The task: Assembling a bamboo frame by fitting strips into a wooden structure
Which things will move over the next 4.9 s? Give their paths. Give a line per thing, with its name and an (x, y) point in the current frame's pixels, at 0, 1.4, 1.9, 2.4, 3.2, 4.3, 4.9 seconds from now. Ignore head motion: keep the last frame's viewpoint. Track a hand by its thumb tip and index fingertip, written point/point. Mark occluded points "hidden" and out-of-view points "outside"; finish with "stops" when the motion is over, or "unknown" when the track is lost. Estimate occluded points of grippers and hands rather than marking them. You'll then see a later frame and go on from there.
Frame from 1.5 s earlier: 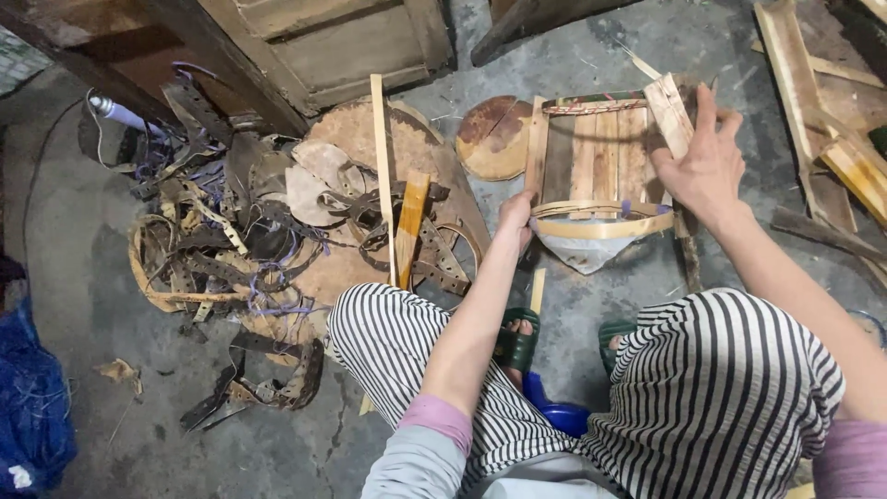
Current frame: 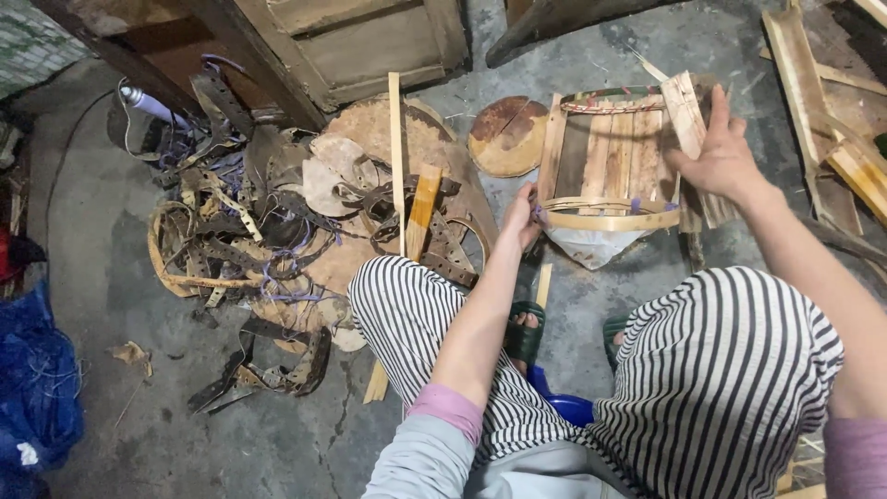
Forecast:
round wooden slat frame with bamboo hoops: (613, 162) (622, 153) (626, 151) (624, 150) stops
short pale wooden slat: (696, 144) (697, 128) (702, 128) (698, 126) stops
left hand: (531, 184)/(544, 183) (512, 179)/(555, 186) (505, 181)/(550, 181) (519, 190)/(550, 186) (570, 190)/(564, 194) stops
right hand: (667, 160)/(722, 86) (679, 141)/(722, 72) (686, 142)/(727, 72) (682, 137)/(725, 71) (681, 137)/(727, 72) stops

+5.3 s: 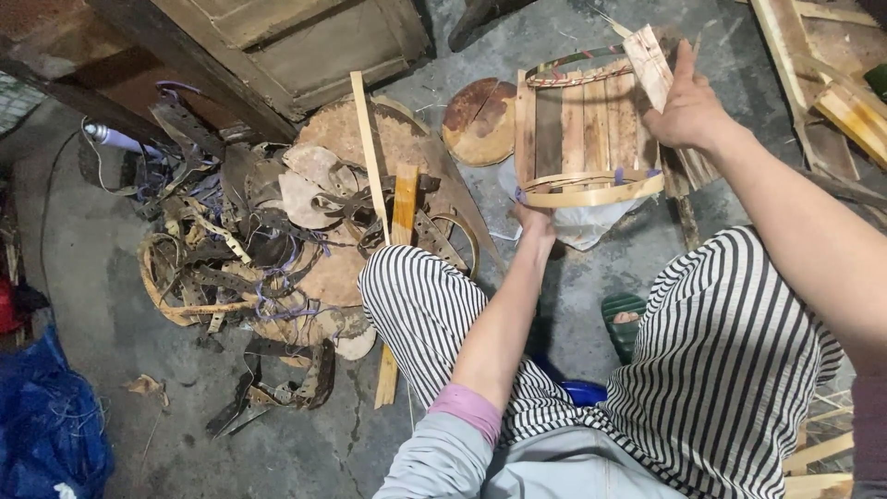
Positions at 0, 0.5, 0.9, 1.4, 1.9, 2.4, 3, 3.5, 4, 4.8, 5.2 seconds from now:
round wooden slat frame with bamboo hoops: (590, 132) (589, 124) (590, 121) (593, 120) (598, 123) (597, 117) (598, 115) (599, 108) (604, 99) (608, 105) (594, 103)
short pale wooden slat: (665, 100) (658, 90) (667, 91) (671, 90) (675, 91) (670, 101) (632, 100) (624, 97) (618, 87) (601, 78) (603, 76)
left hand: (544, 181)/(522, 184) (538, 182)/(515, 173) (532, 181)/(512, 169) (536, 187)/(508, 163) (553, 213)/(523, 149) (643, 101)/(628, 107) (638, 89)/(632, 89) (611, 85)/(607, 85) (661, 98)/(645, 90) (650, 85)/(640, 69) (650, 83)/(641, 67)
right hand: (648, 119)/(691, 43) (643, 114)/(684, 33) (645, 109)/(683, 28) (647, 112)/(681, 32) (652, 115)/(689, 38) (673, 48)/(688, 43) (678, 71)/(689, 44) (681, 80)/(685, 47) (683, 77)/(686, 46) (658, 144)/(653, 126) (634, 168)/(648, 147)

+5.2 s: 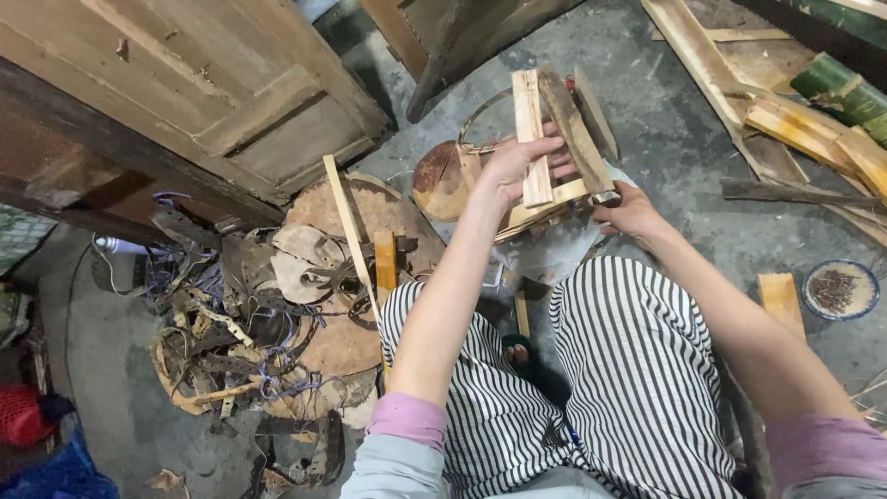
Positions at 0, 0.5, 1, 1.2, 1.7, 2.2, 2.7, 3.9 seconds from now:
short pale wooden slat: (532, 139) (554, 144) (566, 142) (564, 144) (561, 144) (556, 143) (554, 138) (541, 141)
left hand: (572, 140)/(565, 125) (590, 148)/(577, 131) (602, 145)/(586, 129) (601, 147)/(584, 130) (597, 153)/(583, 132) (592, 141)/(579, 128) (583, 132)/(567, 133) (569, 167)/(550, 166)
right hand: (586, 209)/(597, 187) (600, 191)/(610, 188) (602, 209)/(607, 186) (605, 207)/(613, 183) (601, 197)/(612, 189) (605, 163)/(611, 156) (588, 178)/(598, 160) (598, 142)/(611, 111)

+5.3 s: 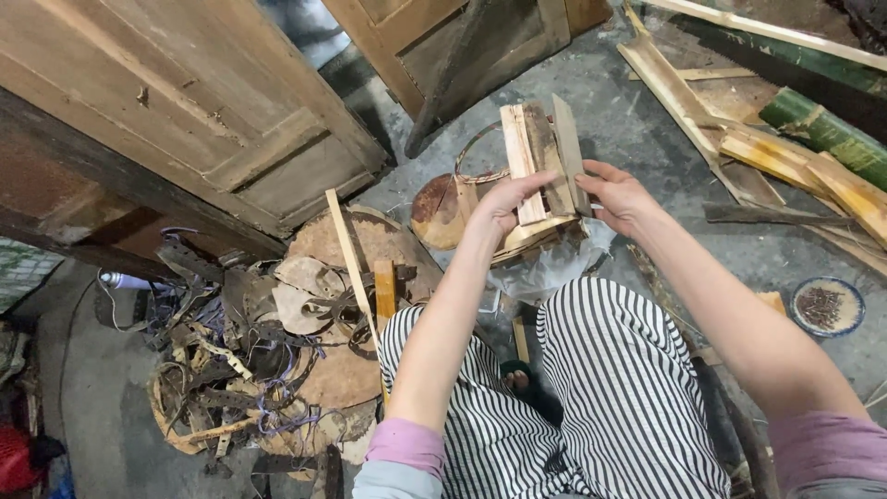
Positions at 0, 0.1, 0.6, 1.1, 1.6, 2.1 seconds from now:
round wooden slat frame with bamboo hoops: (521, 184) (522, 185) (521, 184) (523, 195) (507, 197) (505, 194)
left hand: (552, 177)/(542, 174) (552, 184)/(541, 178) (549, 178)/(536, 176) (463, 181)/(448, 185) (447, 229)/(452, 223) (443, 222)/(454, 219)
right hand: (574, 177)/(587, 165) (575, 176)/(587, 164) (571, 176)/(583, 165) (577, 172)/(582, 153) (537, 198)/(564, 161) (536, 202)/(560, 162)

